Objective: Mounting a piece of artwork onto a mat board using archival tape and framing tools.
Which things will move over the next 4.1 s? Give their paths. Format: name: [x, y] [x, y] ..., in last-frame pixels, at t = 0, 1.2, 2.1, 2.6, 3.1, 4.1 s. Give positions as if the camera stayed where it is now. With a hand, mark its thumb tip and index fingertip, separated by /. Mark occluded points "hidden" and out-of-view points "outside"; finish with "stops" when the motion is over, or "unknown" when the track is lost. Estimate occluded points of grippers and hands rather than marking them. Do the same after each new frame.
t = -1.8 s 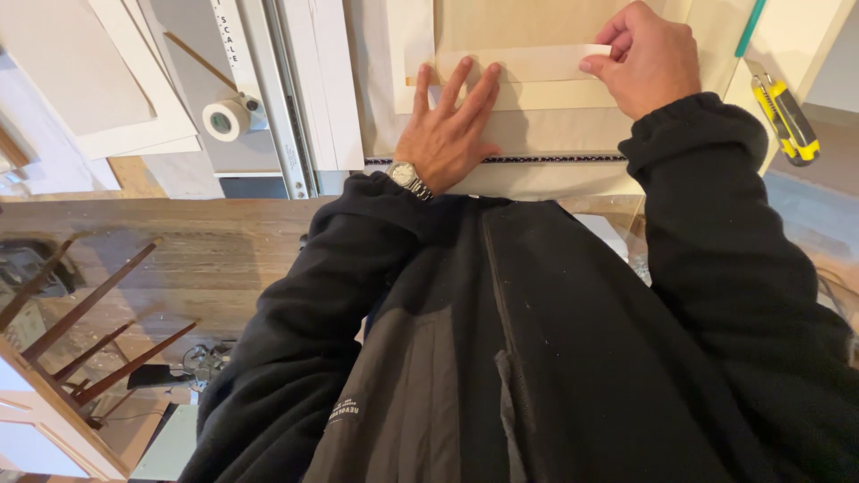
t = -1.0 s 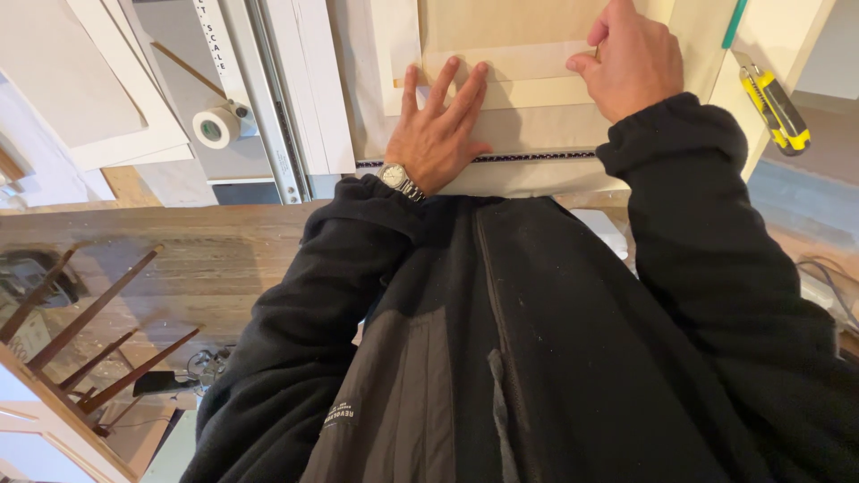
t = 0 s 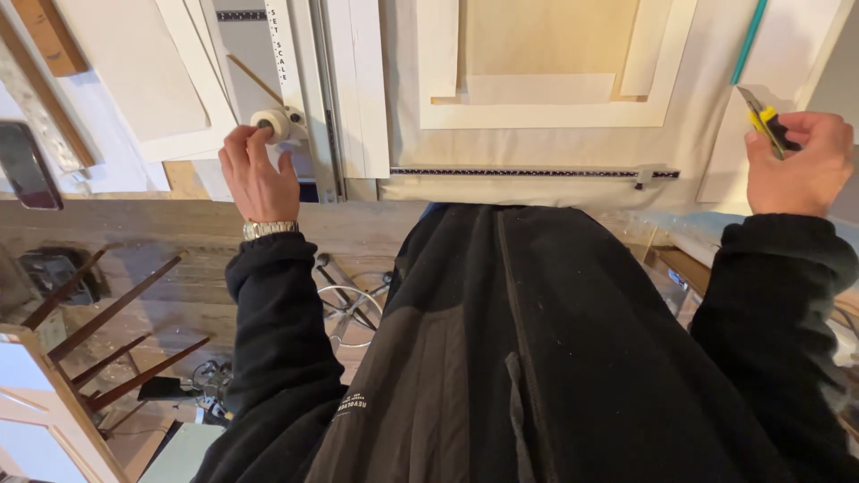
white tape roll: [270, 127] [507, 164] [499, 195] [464, 204] [443, 230] [562, 400]
narrow translucent tape strip: hidden hidden hidden [489, 198] [495, 209] [614, 385]
left hand: [284, 155]/[267, 131] [494, 189]/[499, 170] [498, 209]/[500, 186] [480, 212]/[465, 195] [470, 241]/[457, 222] [572, 401]/[574, 388]
right hand: [757, 146]/[787, 133] [529, 179]/[544, 167] [513, 186]/[524, 177] [496, 184]/[512, 181] [527, 188]/[545, 186] [659, 383]/[668, 382]

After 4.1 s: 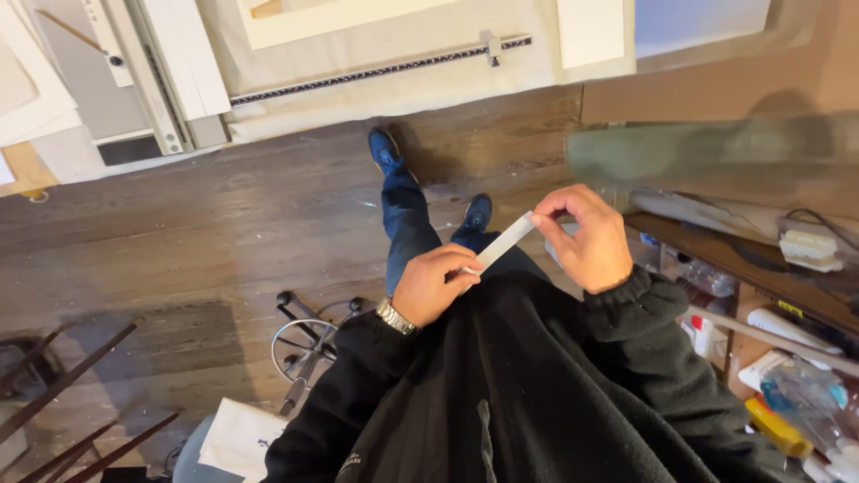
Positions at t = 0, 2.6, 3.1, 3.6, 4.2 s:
white tape roll: [459, 272] hidden hidden hidden outside
narrow translucent tape strip: [505, 241] hidden hidden hidden outside
right hand: [536, 216]/[544, 211] outside unknown

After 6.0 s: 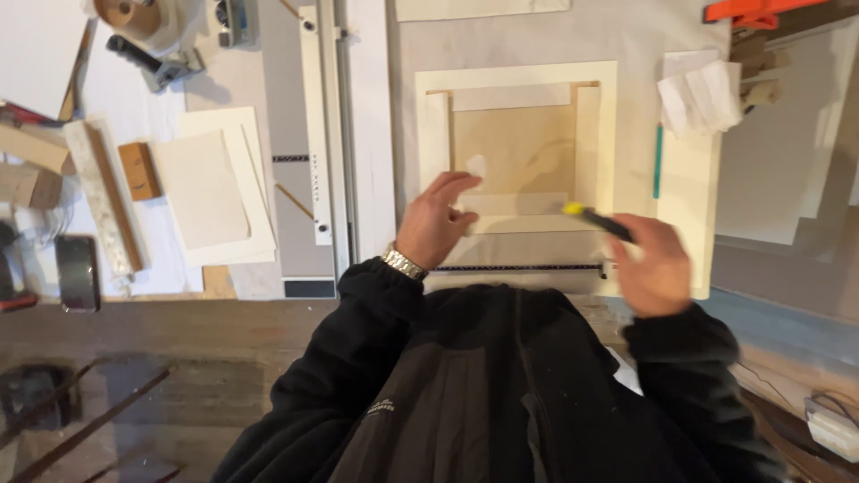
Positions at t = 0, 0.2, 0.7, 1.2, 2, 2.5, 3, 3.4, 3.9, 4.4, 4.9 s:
yellow and black utility knife: [599, 221] [711, 227] [674, 210] stops
white tape roll: [459, 215] [392, 208] [272, 196] stops
narrow translucent tape strip: [476, 166] [310, 136] [431, 217] [526, 284] [518, 237] [516, 234] [513, 215] [513, 206] stops
left hand: [473, 215]/[477, 179] [325, 189]/[315, 156] [437, 246]/[435, 232] [507, 286]/[515, 270] [489, 241]/[487, 241] [486, 238]/[481, 237] [488, 214]/[479, 214] [490, 204]/[478, 199] [489, 204]/[477, 195] [489, 201]/[478, 194] [483, 204]/[469, 198]
right hand: [615, 238]/[624, 218] [697, 252]/[717, 249] [616, 243]/[648, 204] [544, 287]/[545, 280] [543, 241]/[547, 228] [545, 233]/[551, 224] [542, 216]/[548, 215] [535, 204]/[544, 205] [536, 203]/[545, 204] [537, 202]/[545, 204] [533, 201]/[563, 195]

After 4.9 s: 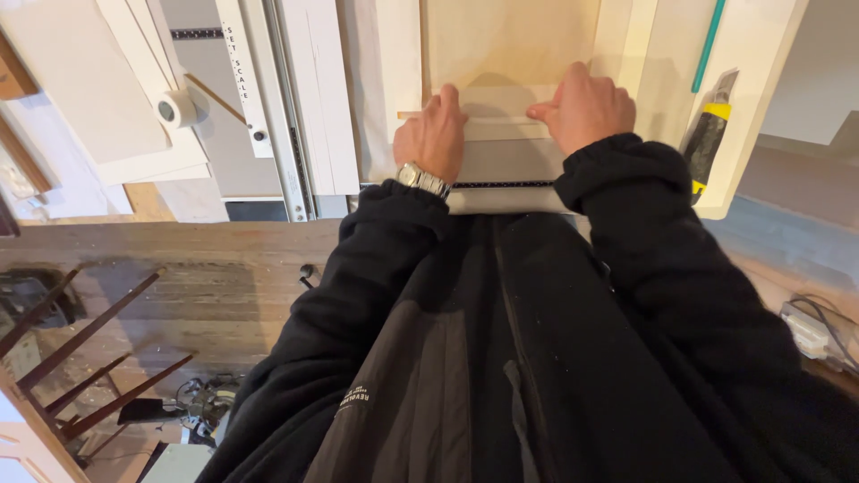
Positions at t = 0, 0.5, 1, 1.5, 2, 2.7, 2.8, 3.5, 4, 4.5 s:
left hand: [464, 116]/[445, 108] [430, 147]/[441, 127] [428, 151]/[442, 123] [425, 152]/[442, 120] [427, 153]/[443, 121] [421, 122]/[413, 95] [415, 117]/[405, 79] [421, 74]/[424, 26] [424, 82]/outside [428, 112]/outside
right hand: [529, 110]/[569, 102] [470, 117]/[501, 79] [474, 125]/[500, 85] [557, 121]/[596, 84] [474, 123]/[508, 83] [643, 76]/[671, 74] [651, 76]/[679, 70] [634, 93]/[670, 71] [628, 100]/[667, 73] [627, 98]/[665, 71]

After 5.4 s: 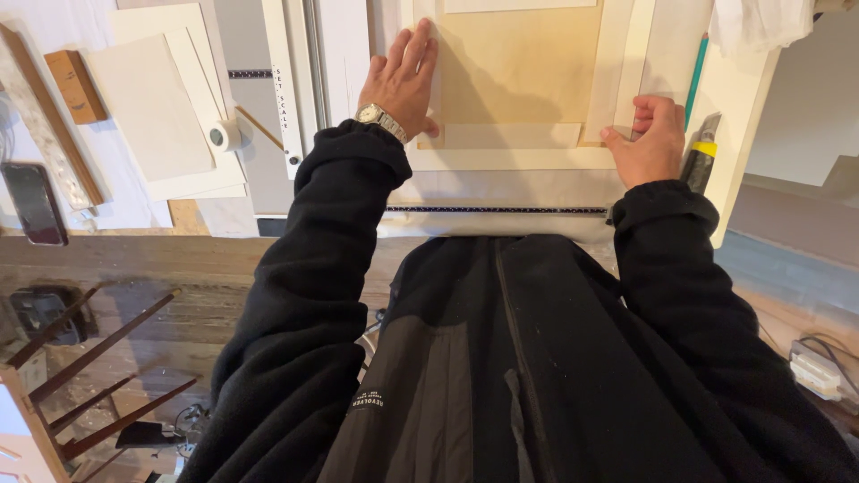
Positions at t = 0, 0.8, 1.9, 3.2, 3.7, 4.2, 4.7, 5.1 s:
artwork in cream mat board: [517, 70] [517, 70] [519, 66] [515, 75] [510, 94] [510, 93] [524, 62] [557, 55]
left hand: [433, 139]/[429, 37] [432, 135]/[429, 49] [438, 115]/[410, 71] [408, 97]/[375, 65] [413, 96]/[394, 84] [411, 92]/[392, 88] [405, 60]/[371, 70] [344, 43]/[342, 24]
right hand: [606, 132]/[638, 103] [604, 131]/[638, 102] [619, 99]/[657, 84] [627, 110]/[644, 92] [624, 105]/[638, 88] [621, 107]/[631, 105] [643, 82]/[672, 87] [764, 41]/[756, 24]

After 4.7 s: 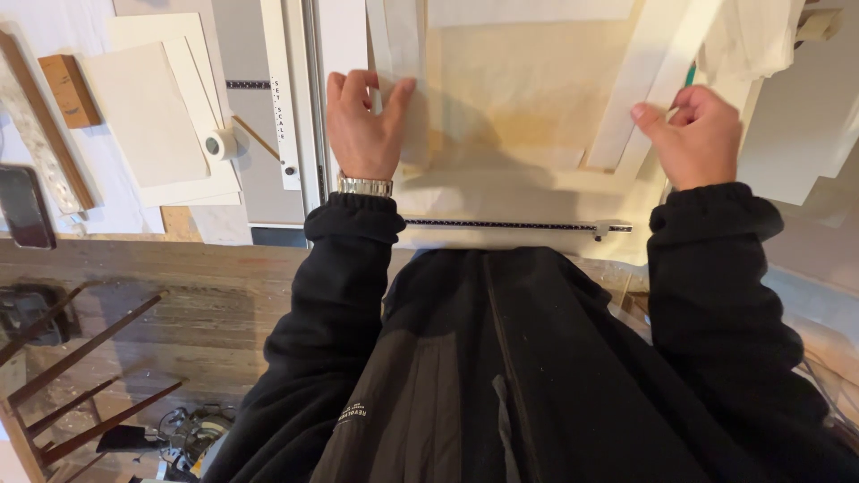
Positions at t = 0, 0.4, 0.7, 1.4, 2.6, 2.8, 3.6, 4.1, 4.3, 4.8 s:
artwork in cream mat board: [526, 87] [561, 87] [547, 90] [533, 111] stops
left hand: [411, 83]/[377, 91] [356, 69]/[354, 50] [375, 90]/[375, 82] [397, 123]/[394, 101] [422, 222]/[416, 214] [413, 290]/[398, 295] [365, 340]/[360, 328] [379, 311]/[379, 301] [362, 303]/[363, 294] [334, 295]/[330, 285]
right hand: [640, 110]/[667, 116] [755, 82]/[748, 65] [700, 89]/[713, 81] [668, 100]/[682, 80] [601, 245]/[617, 246] [585, 304]/[601, 317] [574, 301]/[577, 308] [540, 316]/[544, 328] [527, 314]/[528, 326] [499, 316]/[499, 314]

